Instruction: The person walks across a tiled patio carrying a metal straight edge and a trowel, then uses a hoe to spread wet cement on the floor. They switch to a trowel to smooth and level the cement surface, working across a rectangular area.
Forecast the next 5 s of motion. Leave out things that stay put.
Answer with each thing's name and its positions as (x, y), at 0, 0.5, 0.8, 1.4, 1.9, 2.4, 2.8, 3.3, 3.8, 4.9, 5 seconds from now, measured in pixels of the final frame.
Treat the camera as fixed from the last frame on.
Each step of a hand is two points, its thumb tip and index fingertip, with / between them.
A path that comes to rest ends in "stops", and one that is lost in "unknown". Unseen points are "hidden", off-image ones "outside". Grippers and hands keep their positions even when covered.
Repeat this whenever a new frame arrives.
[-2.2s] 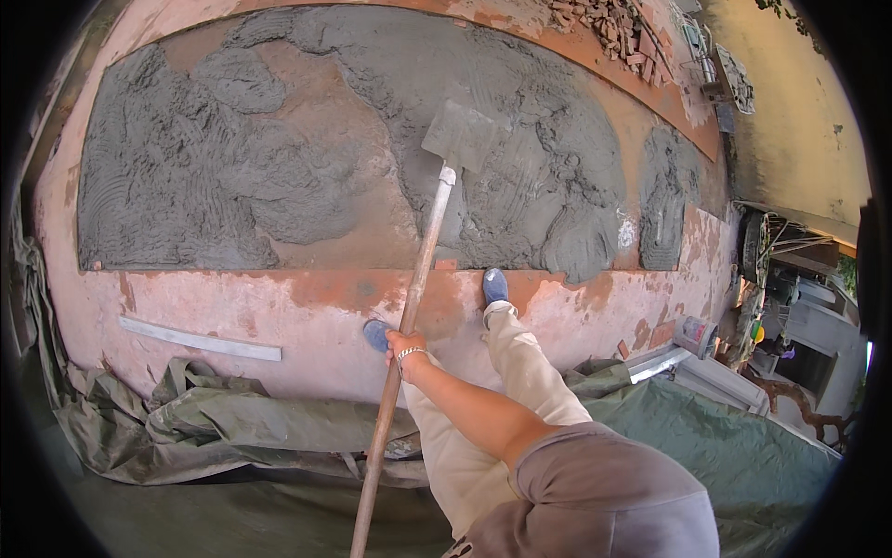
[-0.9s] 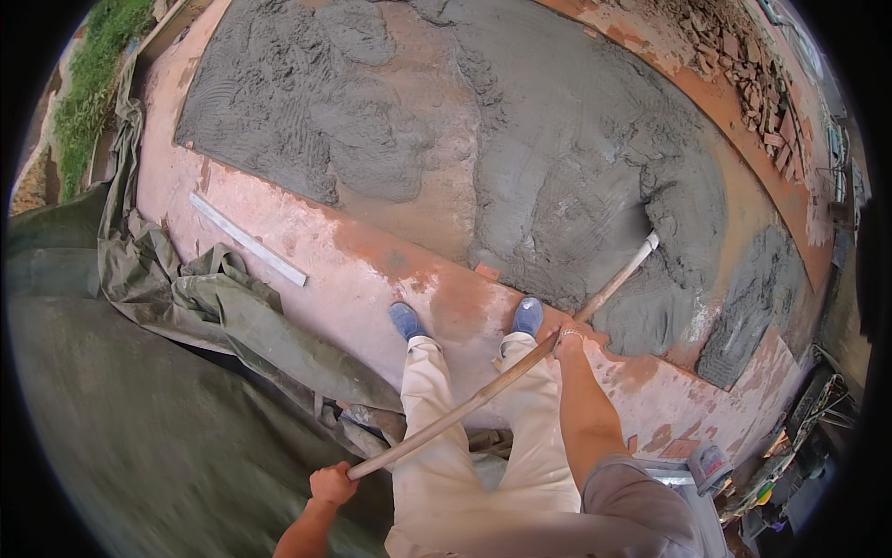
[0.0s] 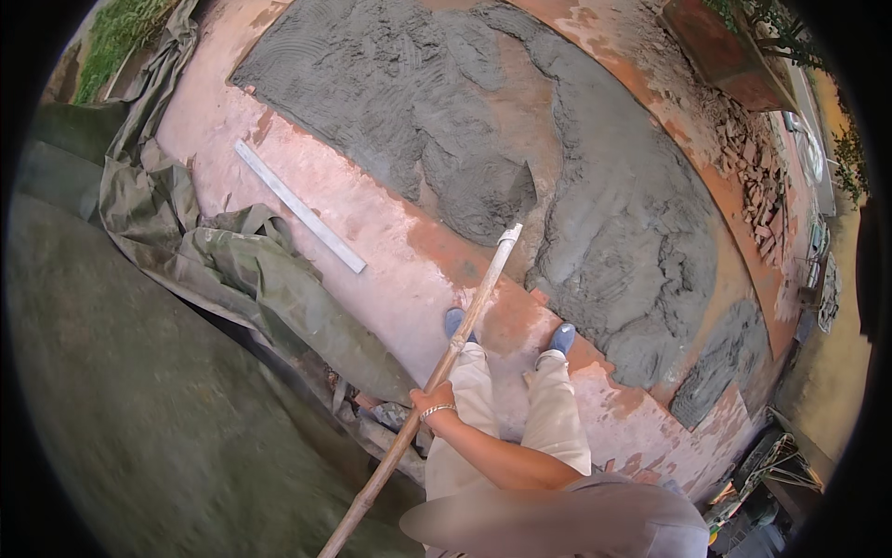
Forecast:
long wooden-handled hoe: (449, 360) (422, 338) (411, 321) (463, 369) (521, 323) (556, 340) (538, 328) (553, 371) (552, 380) (516, 350) (522, 352)
left hand: outside outside (339, 556)/(323, 548) (301, 546)/(283, 534) (322, 500)/(296, 481) (278, 475)/(248, 450) (192, 441)/(155, 411) (368, 449)/(339, 435) (373, 426)/(365, 421) (248, 472)/(237, 464) (260, 475)/(250, 466)
right hand: (415, 388)/(434, 388) (406, 364)/(427, 355) (398, 348)/(421, 333) (442, 391)/(473, 376) (491, 381)/(524, 365) (537, 372)/(539, 368) (509, 315)/(505, 320) (551, 355)/(550, 359) (571, 361)/(570, 364) (480, 351)/(478, 357) (493, 349)/(491, 355)

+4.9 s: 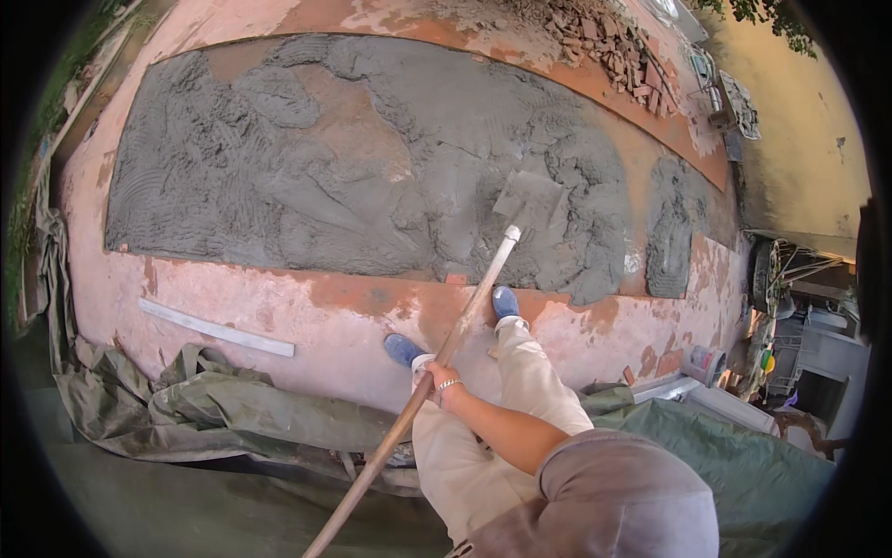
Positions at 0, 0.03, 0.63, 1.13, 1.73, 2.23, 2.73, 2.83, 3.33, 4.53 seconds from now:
long wooden-handled hoe: (446, 352) (452, 350) (542, 304) (546, 304) (486, 323) (420, 293) (479, 320) (498, 322) (566, 249) (422, 276)
left hand: outside outside (473, 478)/(450, 483) (463, 447)/(452, 451) (434, 534)/(425, 533) (428, 547)/(416, 545) outside outside (542, 414)/(524, 423) (444, 485)/(435, 484)
right hand: (414, 371)/(417, 376) (426, 362)/(428, 368) (528, 290)/(529, 295) (545, 282)/(545, 285) (469, 335)/(477, 336) (399, 347)/(419, 332) (452, 362)/(455, 366) (466, 361)/(469, 366) (552, 232)/(552, 237) (410, 281)/(421, 280)

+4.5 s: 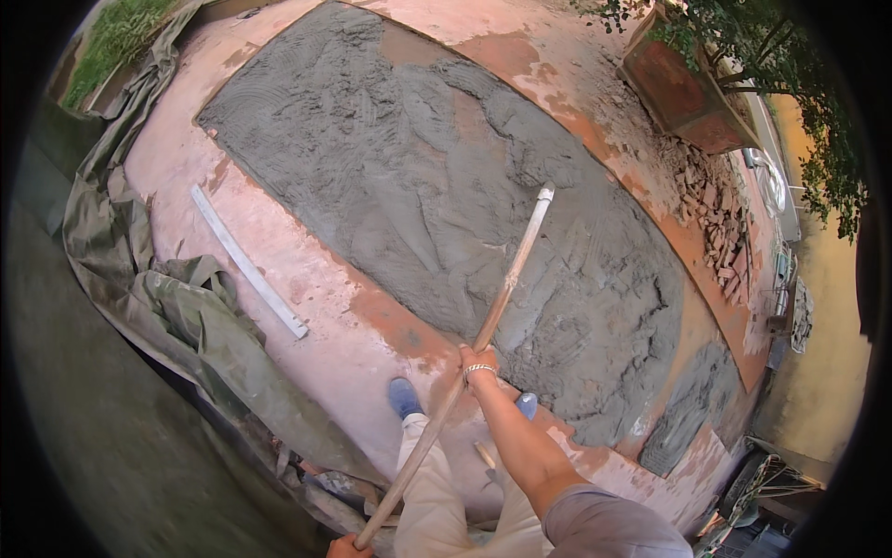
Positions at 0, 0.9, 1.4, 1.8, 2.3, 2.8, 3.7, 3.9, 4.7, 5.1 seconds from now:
long wooden-handled hoe: (477, 349) (501, 368) (593, 400) (602, 396) (575, 416) (470, 409) (329, 144) (332, 152) (346, 228) (462, 366)
left hand: (377, 538)/(367, 532) outside/(288, 557) outside (500, 494)/(479, 491) (437, 502)/(424, 496) (261, 497)/(251, 486) (237, 385)/(240, 380) (242, 391)/(243, 388) (193, 476)/(188, 471) (161, 471)/(143, 461)
right hand: (461, 345)/(471, 350) (447, 407)/(446, 412) (574, 394)/(570, 400) (607, 374)/(603, 378) (589, 388)/(586, 392) (497, 380)/(496, 385) (318, 175)/(330, 182) (307, 192)/(324, 198) (266, 305)/(275, 310) (394, 367)/(390, 374)

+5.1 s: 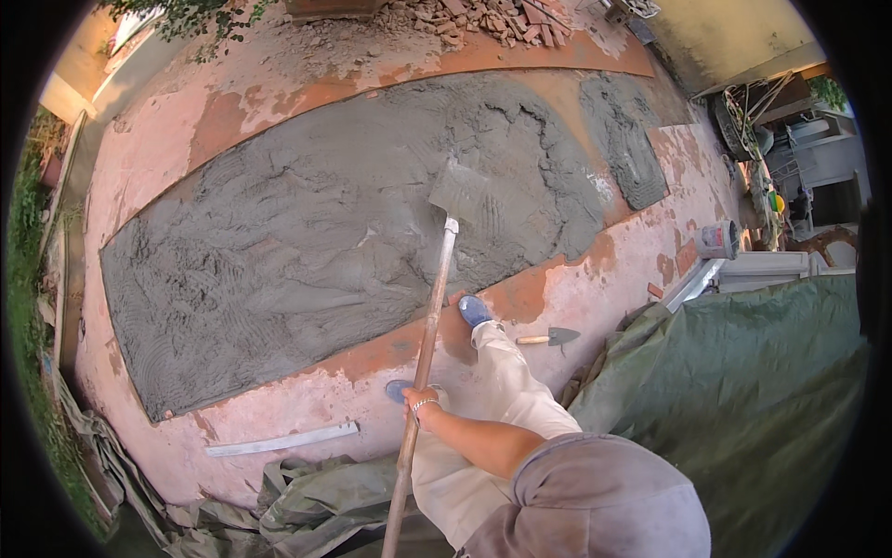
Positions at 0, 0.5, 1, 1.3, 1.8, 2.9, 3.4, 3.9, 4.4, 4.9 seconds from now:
long wooden-handled hoe: (428, 342) (534, 275) (536, 274) (524, 284) (418, 364) (255, 342) (398, 296) (538, 237) (530, 249) (487, 321)
left hand: outside (499, 443)/(477, 456) (499, 404)/(486, 413) (470, 426)/(459, 431) (386, 530)/(379, 533) (396, 495)/(404, 502) (387, 557)/outside (528, 388)/(506, 397) (498, 375)/(484, 381) (438, 492)/(426, 496)
right hand: (400, 390)/(404, 396) (517, 264)/(516, 269) (530, 252)/(531, 256) (523, 261)/(525, 266) (417, 339)/(421, 343) (268, 378)/(277, 359) (375, 358)/(379, 360) (524, 226)/(525, 230) (526, 230)/(528, 233) (477, 309)/(482, 309)

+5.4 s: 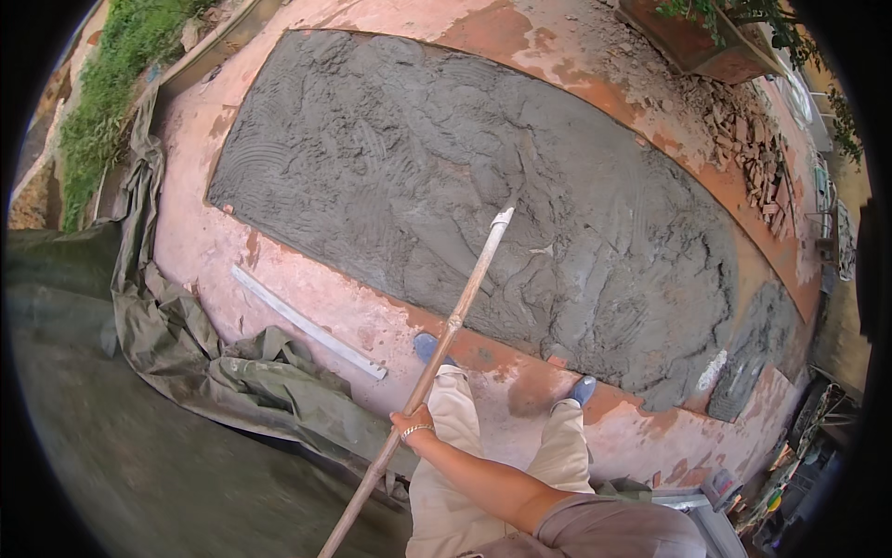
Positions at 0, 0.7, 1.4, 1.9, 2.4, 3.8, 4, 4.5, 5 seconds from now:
long wooden-handled hoe: (435, 363) (495, 356) (587, 417) (590, 426) (509, 390) (369, 274) (371, 287) (385, 307) (268, 340)
left hand: outside (282, 463)/(258, 445) (519, 488)/(503, 483) (459, 471)/(449, 466) (314, 485)/(307, 480) (378, 530)/(379, 529) (374, 530)/(375, 527) (376, 539)/(379, 539) (338, 487)/(336, 489)
right hand: (393, 416)/(411, 415) (503, 351)/(499, 359) (625, 402)/(624, 405) (614, 408)/(613, 411) (500, 378)/(501, 384) (349, 344)/(373, 330) (353, 355)/(377, 340) (351, 406)/(373, 391) (353, 396)/(360, 379)

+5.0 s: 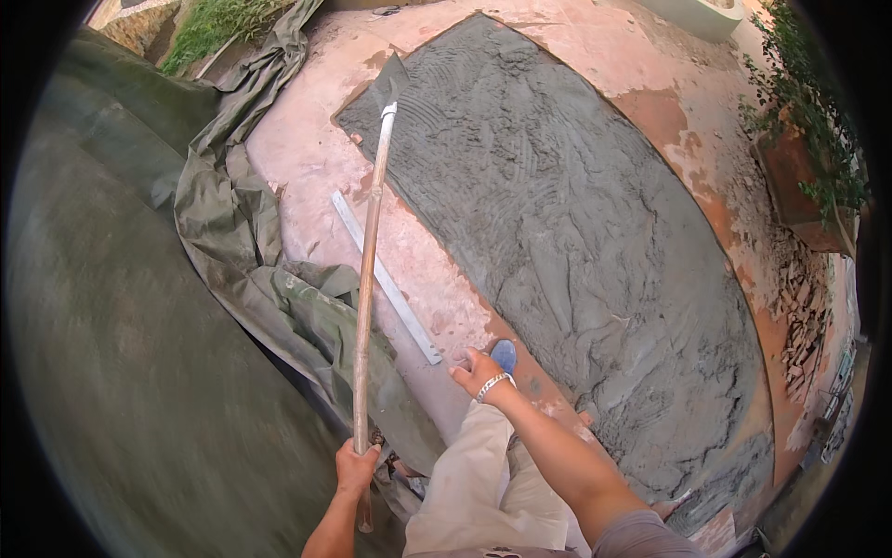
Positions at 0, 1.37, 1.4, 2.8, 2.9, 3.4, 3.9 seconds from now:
long wooden-handled hoe: (367, 279) (355, 329) (363, 327) (368, 306) stops
pointed trowel with wooden handle: (549, 505) (549, 505) (549, 505) (582, 469) (574, 449) (604, 368) (598, 392)
left hand: (380, 450)/(372, 451) (414, 393)/(403, 391) (424, 388)/(412, 382) (449, 515)/(459, 503) (463, 492)/(472, 477) (494, 477)/(497, 464) (503, 476)/(506, 464)
right hand: (456, 371)/(463, 359) (540, 499)/(545, 502) (541, 496)/(549, 499) (558, 481)/(563, 481) (554, 469)/(561, 470) (602, 406)/(606, 402) (588, 433)/(591, 431)

